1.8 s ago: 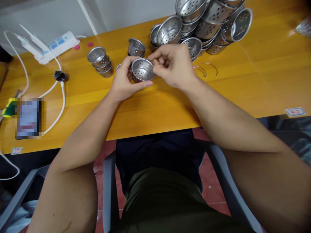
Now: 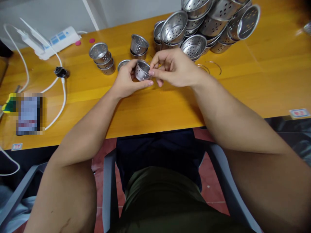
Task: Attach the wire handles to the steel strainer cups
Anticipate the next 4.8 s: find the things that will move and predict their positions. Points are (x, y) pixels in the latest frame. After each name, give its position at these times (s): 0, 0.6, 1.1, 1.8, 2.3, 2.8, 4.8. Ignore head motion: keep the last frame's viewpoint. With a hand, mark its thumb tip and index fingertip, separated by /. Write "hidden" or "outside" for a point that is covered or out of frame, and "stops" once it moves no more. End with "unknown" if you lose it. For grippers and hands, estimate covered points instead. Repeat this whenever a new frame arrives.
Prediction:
small perforated steel cup: (142, 71) (142, 69) (142, 68) (145, 56) (153, 64) (148, 61) (148, 60)
small perforated steel cup: (99, 53) (99, 53) (99, 53) (99, 53) (101, 51) (96, 39) (151, 70)
small perforated steel cup: (104, 61) (104, 61) (104, 61) (104, 61) (103, 55) (103, 50) hidden
curved wire handle: (147, 71) (147, 70) (147, 68) (147, 63) (156, 68) (153, 64) hidden
left hand: (149, 90)/(144, 68) (150, 88)/(145, 67) (151, 84)/(144, 65) (168, 78)/(155, 37) (134, 67)/(120, 47) (97, 64)/(86, 34) unknown
right hand: (145, 80)/(150, 73) (144, 78)/(151, 72) (143, 76)/(149, 63) (144, 73)/(146, 68) (147, 75)/(155, 72) (144, 73)/(151, 67) (143, 86)/(146, 74)

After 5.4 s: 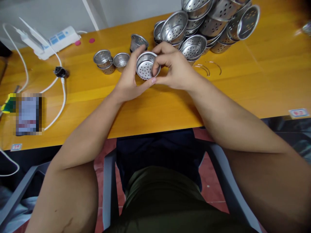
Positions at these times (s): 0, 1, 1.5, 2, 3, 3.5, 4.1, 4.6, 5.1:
small perforated steel cup: (147, 66) (144, 76) (147, 79) (147, 80) (149, 72) (149, 73) (148, 71) stops
curved wire handle: (206, 68) hidden hidden (181, 75) (158, 62) stops
left hand: (155, 79)/(149, 44) (149, 90)/(146, 69) (150, 94)/(149, 71) (154, 95)/(150, 72) (154, 87)/(148, 64) (155, 87)/(149, 66) (156, 86)/(148, 59) (155, 91)/(145, 62) (152, 87)/(146, 57)
right hand: (142, 88)/(154, 77) (161, 86)/(166, 85) unknown

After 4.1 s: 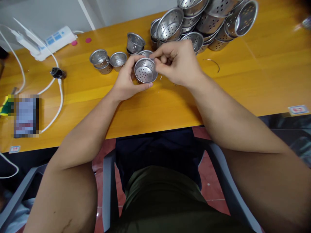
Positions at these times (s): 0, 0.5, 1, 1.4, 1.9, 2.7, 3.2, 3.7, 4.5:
small perforated steel cup: (145, 71) (143, 71) (144, 69) (144, 67) (146, 69) (141, 71) (141, 69) (140, 67) (139, 68)
curved wire handle: (155, 62) (154, 62) (153, 63) (154, 61) (152, 60) (143, 74) (141, 73) stops
left hand: (153, 86)/(145, 58) (153, 91)/(142, 61) (150, 86)/(142, 57) (150, 83)/(142, 55) (152, 89)/(146, 57) (147, 92)/(144, 62) (148, 82)/(144, 58) (150, 80)/(141, 57) (144, 85)/(141, 57)
right hand: (147, 67)/(149, 66) (152, 67)/(148, 67) (145, 70)/(149, 69) (150, 67)/(152, 67) (145, 67)/(147, 65) (148, 79)/(149, 76) (140, 79)/(149, 75) (142, 74)/(147, 63) (142, 78)/(145, 73)

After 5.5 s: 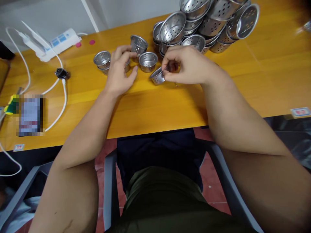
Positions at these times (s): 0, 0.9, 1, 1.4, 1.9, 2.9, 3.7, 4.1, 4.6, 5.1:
small perforated steel cup: (148, 62) (148, 62) (148, 62) (148, 62) (148, 62) (148, 62) (148, 62) (148, 62) (136, 67) (136, 67)
small perforated steel cup: (158, 76) (147, 55) (147, 54) (146, 54) (148, 52) (148, 52) (148, 52) (148, 52) (135, 56) (136, 56)
small perforated steel cup: (124, 64) (124, 63) (124, 63) (129, 67) (128, 58) (149, 71) (144, 65) (130, 53) (119, 50) (123, 51)
curved wire handle: (164, 71) (149, 60) (148, 60) (149, 61) hidden hidden hidden hidden hidden hidden
curved wire handle: (177, 85) hidden hidden hidden (175, 83) hidden hidden (153, 88) hidden hidden
left hand: (141, 70)/(140, 56) (133, 72)/(128, 64) (132, 72)/(127, 67) (134, 77)/(126, 69) (136, 70)/(122, 45) (156, 88)/(147, 62) (150, 82)/(138, 57) (136, 67)/(124, 48) (119, 62)/(111, 46) (124, 64)/(113, 45)
right hand: (167, 76)/(166, 74) (145, 63)/(141, 63) (149, 62)/(143, 62) (147, 64)/(147, 66) (168, 82)/(174, 80) unknown

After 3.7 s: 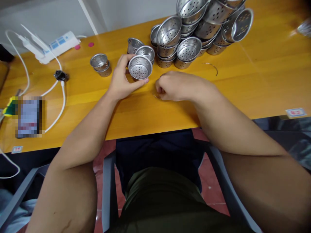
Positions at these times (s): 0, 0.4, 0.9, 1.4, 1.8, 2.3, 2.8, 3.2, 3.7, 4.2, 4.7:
small perforated steel cup: (144, 68) (144, 68) (133, 70) (133, 70) (129, 70) hidden hidden hidden hidden hidden hidden
small perforated steel cup: (145, 54) (145, 54) (132, 58) (133, 58) (129, 61) hidden hidden hidden hidden (123, 58) (123, 58)
small perforated steel cup: (140, 68) (125, 57) (116, 53) (119, 54) (117, 54) (121, 55) (127, 56) (128, 56) (131, 63) (139, 70) (140, 69)
curved wire handle: hidden (151, 90) hidden hidden hidden (156, 87) (157, 93) (156, 75) (161, 45) (162, 46) (160, 44)
left hand: (148, 83)/(136, 60) (134, 69)/(121, 51) (116, 65)/(108, 49) (122, 67)/(111, 48) (118, 68)/(106, 45) (119, 72)/(112, 45) (139, 69)/(121, 37) (139, 69)/(121, 42) (131, 85)/(126, 50) (143, 90)/(134, 59) (144, 90)/(139, 58)

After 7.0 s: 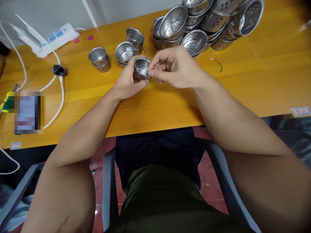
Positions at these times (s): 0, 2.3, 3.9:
small perforated steel cup: (142, 69) (149, 62) (147, 59)
curved wire handle: (145, 73) (153, 66) hidden
left hand: (146, 82)/(146, 59) (134, 68)/(125, 50) unknown
right hand: (140, 78)/(148, 75) (145, 80)/(150, 70) (154, 83)/(158, 81)

